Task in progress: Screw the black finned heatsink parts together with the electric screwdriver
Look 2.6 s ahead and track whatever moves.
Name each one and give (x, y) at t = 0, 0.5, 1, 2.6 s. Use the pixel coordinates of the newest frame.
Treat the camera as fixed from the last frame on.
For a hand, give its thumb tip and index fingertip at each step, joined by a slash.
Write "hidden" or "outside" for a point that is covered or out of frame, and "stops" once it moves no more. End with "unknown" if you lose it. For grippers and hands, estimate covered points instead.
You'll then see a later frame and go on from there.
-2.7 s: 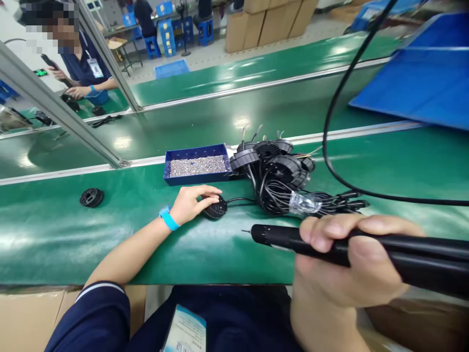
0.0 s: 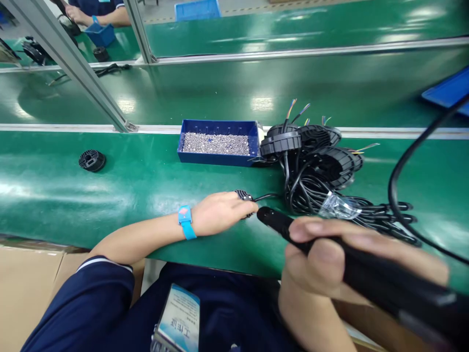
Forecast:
black electric screwdriver: (363, 274) (347, 185) (318, 190) (468, 202)
left hand: (248, 217)/(254, 209) (249, 226)/(257, 205) (250, 225)/(255, 200) (287, 244)/(283, 179)
right hand: (301, 226)/(351, 227) (293, 172)/(309, 169) (283, 177)/(292, 172) unknown

